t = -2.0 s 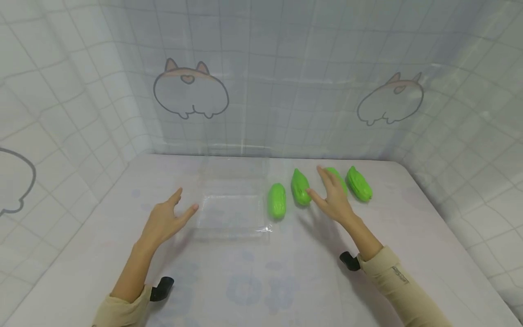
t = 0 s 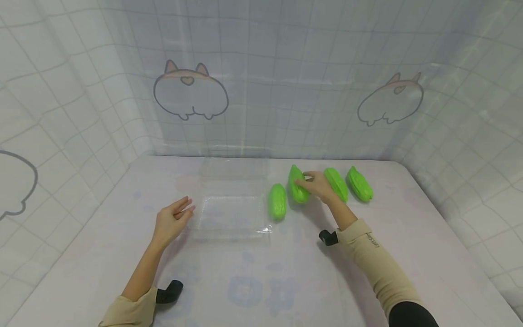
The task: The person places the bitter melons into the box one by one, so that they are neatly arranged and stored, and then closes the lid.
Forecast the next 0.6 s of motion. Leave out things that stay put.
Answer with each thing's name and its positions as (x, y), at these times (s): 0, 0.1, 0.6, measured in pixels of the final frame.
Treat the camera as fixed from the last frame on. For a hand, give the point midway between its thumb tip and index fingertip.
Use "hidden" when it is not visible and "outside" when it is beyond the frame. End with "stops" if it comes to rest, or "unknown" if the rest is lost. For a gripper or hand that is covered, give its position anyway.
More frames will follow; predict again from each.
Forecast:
green bitter melon: (297, 185) (297, 184) (284, 180)
right hand: (294, 178) (292, 176) (280, 174)

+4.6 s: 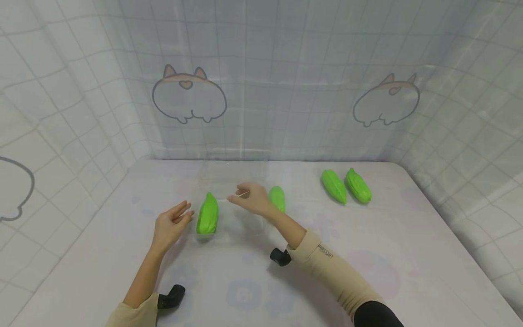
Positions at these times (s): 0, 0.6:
right hand: (225, 193) (258, 180)

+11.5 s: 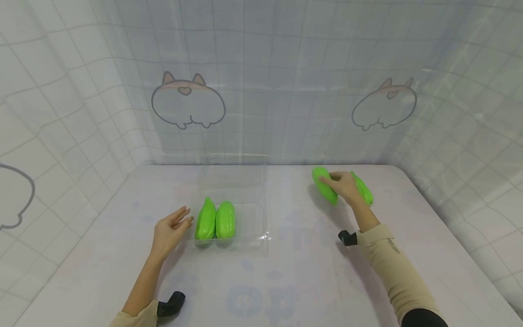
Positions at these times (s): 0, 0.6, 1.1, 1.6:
green bitter melon: (325, 184) (316, 183) (307, 184) (299, 186)
right hand: (318, 176) (310, 174) (302, 176) (292, 177)

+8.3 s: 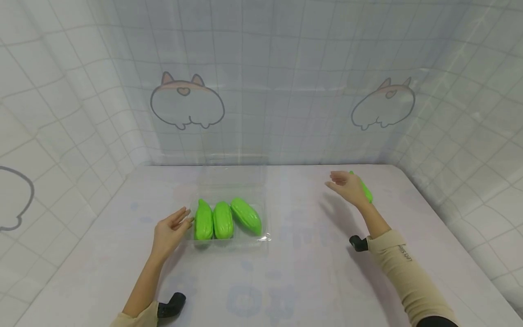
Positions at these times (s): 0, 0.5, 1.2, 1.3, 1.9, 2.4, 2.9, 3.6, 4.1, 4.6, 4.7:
green bitter melon: (364, 190) (364, 190) (355, 190) (351, 193) (348, 194) (334, 186) (319, 184) (301, 186) (281, 191) (266, 194) (264, 195)
right hand: (323, 179) (339, 175) (349, 181) (350, 181) (345, 184) (331, 178) (316, 175) (296, 179) (275, 185) (259, 188) (257, 188)

